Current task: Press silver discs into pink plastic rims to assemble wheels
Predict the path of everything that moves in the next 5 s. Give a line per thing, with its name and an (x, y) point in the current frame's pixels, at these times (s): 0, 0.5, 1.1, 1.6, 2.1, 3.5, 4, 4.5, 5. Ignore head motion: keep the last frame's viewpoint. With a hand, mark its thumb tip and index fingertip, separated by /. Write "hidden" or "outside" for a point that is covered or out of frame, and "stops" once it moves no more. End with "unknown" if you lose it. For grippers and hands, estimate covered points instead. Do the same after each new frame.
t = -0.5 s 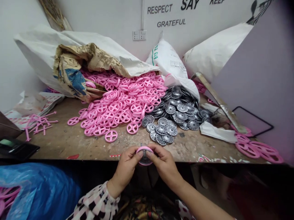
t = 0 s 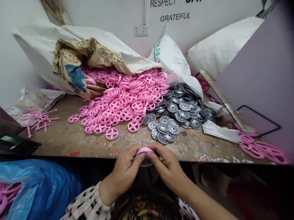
pink wheel with silver disc: (146, 156) (143, 176) hidden hidden hidden hidden hidden hidden hidden
pink plastic rim: (133, 126) (133, 126) (134, 126) (140, 146) (142, 157) hidden hidden hidden hidden
silver disc: (162, 138) (162, 138) (162, 136) (140, 147) (142, 159) hidden hidden hidden hidden
left hand: (145, 153)/(147, 155) (135, 163)/(136, 165) (132, 131)/(134, 132) (141, 143)/(138, 141) (144, 156)/(139, 154) (163, 162)/(159, 164) (163, 181)/(156, 179) (119, 143)/(121, 142) (115, 136)/(116, 136)
right hand: (148, 152)/(145, 154) (143, 171)/(142, 174) (163, 136)/(161, 133) (143, 143)/(144, 136) (143, 155)/(142, 155) unknown

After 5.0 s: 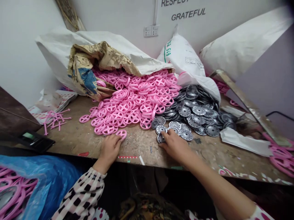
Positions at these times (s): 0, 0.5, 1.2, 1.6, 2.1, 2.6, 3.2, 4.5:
pink plastic rim: (121, 135) (139, 143) (145, 156) (145, 160) (147, 172) (144, 179) hidden hidden
silver disc: (161, 139) (154, 136) (145, 157) (146, 162) (148, 175) hidden hidden hidden
pink plastic rim: hidden hidden (154, 113) (154, 113) (154, 113) (154, 113) (154, 113) (135, 149)
silver disc: hidden hidden (155, 125) (155, 125) (155, 125) (155, 125) hidden (136, 149)
left hand: (122, 139)/(123, 139) (134, 142)/(133, 143) (145, 153)/(141, 151) (146, 156)/(143, 155) (149, 169)/(147, 167) (138, 158)/(139, 156) (137, 154)/(136, 154) (136, 147)/(133, 143)
right hand: (162, 144)/(161, 135) (153, 134)/(158, 135) (145, 152)/(143, 150) (145, 156)/(145, 157) (149, 168)/(148, 169) (152, 177)/(146, 170) (155, 115)/(155, 116) (142, 149)/(138, 141)

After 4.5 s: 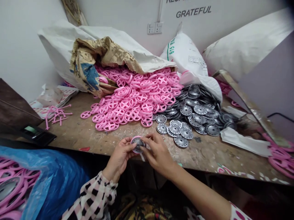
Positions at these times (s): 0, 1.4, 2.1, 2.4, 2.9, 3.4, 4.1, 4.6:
pink plastic rim: (137, 144) (148, 144) (140, 144) (141, 144) (142, 142) (143, 142) (145, 147) (147, 148)
silver disc: (162, 128) (162, 128) (160, 129) (163, 129) (149, 137) (144, 143) (145, 148) (146, 150)
left hand: (138, 144)/(134, 140) (146, 146)/(145, 142) (132, 149)/(136, 138) (143, 150)/(138, 137) (145, 146)/(142, 138) (144, 139)/(143, 138) (147, 143)/(146, 141) (146, 144)/(142, 141)
right hand: (143, 146)/(140, 137) (153, 153)/(148, 151) (161, 129)/(162, 125) (162, 124)/(163, 123) (152, 133)/(156, 135) (146, 138)/(150, 139) (145, 142)/(146, 142) (148, 147)/(146, 142)

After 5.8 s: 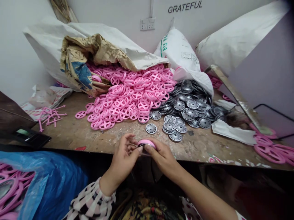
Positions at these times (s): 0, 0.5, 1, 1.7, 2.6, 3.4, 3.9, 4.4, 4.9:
pink plastic rim: (147, 147) (146, 160) (143, 169) hidden hidden hidden hidden hidden hidden
silver disc: (146, 149) (144, 164) (142, 171) hidden hidden hidden hidden hidden hidden
silver disc: (151, 128) (151, 128) (151, 128) (149, 126) (135, 140) (135, 148) hidden hidden hidden
pink plastic rim: (133, 114) (133, 114) (133, 114) (133, 113) (134, 141) (135, 146) (140, 173) hidden hidden
silver disc: hidden hidden hidden hidden (141, 122) (141, 122) (140, 123) (145, 134) (146, 134)
left hand: (143, 147)/(137, 137) (157, 172)/(156, 147) (139, 150)/(136, 129) (141, 122)/(142, 121) (133, 146)/(129, 137) (138, 148)/(135, 144) (140, 176)/(147, 164) (136, 140)/(139, 139) (149, 139)/(146, 135)
right hand: (144, 145)/(139, 143) (144, 161)/(136, 160) (137, 168)/(136, 162) (149, 132)/(149, 127) (136, 135)/(134, 133) (137, 139)/(136, 141) (147, 126)/(142, 123) (156, 124)/(152, 119) (155, 120)/(155, 120)

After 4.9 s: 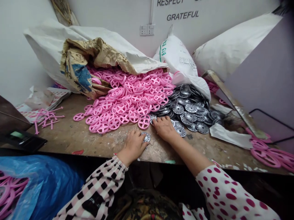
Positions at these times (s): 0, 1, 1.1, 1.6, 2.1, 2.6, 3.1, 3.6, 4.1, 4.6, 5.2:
silver disc: (146, 137) (139, 139) (141, 142) (140, 143) (140, 143) (140, 143) (140, 143) (140, 143) (140, 141) (136, 142) (139, 150)
silver disc: (153, 120) (151, 130) (149, 127) (146, 130) (142, 135) (139, 145) (142, 150) hidden hidden hidden hidden
pink plastic rim: (144, 123) (144, 123) (144, 123) (136, 131) (137, 137) (136, 144) (141, 150) (137, 178) hidden hidden hidden
pink plastic rim: hidden hidden hidden hidden hidden hidden hidden hidden (106, 120) (135, 140) (140, 148)
left hand: (148, 143)/(146, 139) (138, 143)/(141, 138) (141, 149)/(143, 143) (129, 130)/(133, 135) (137, 135)/(135, 133) (138, 142)/(138, 139) (141, 144)/(142, 144) (127, 144)/(129, 143) (113, 124)/(110, 120) (137, 138)/(133, 135) (141, 144)/(138, 144)
right hand: (154, 124)/(155, 123) (151, 125)/(151, 125) (150, 123)/(151, 125) (142, 137)/(140, 138) (146, 131)/(147, 132) (139, 141)/(138, 139) (141, 141)/(140, 143) (137, 172)/(136, 165) (141, 145)/(139, 133) (139, 138)/(135, 132) (140, 143)/(137, 140)

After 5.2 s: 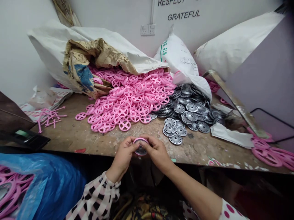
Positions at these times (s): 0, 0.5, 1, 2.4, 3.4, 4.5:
pink plastic rim: (141, 146) (141, 175) hidden hidden hidden hidden
pink plastic rim: (124, 125) (125, 125) (131, 132) hidden hidden hidden
pink plastic rim: hidden hidden hidden hidden (120, 133) (145, 144)
pink plastic rim: (146, 119) (146, 119) (146, 119) (144, 118) (144, 127) (146, 130)
left hand: (142, 142)/(139, 143) (122, 131)/(123, 128) (128, 131)/(126, 133) (125, 140)/(127, 137) (120, 134)/(119, 127) (142, 150)/(145, 152)
right hand: (141, 141)/(138, 139) (160, 140)/(156, 134) (168, 125)/(168, 123) (138, 124)/(137, 118) (140, 119)/(141, 113) (165, 144)/(158, 143)

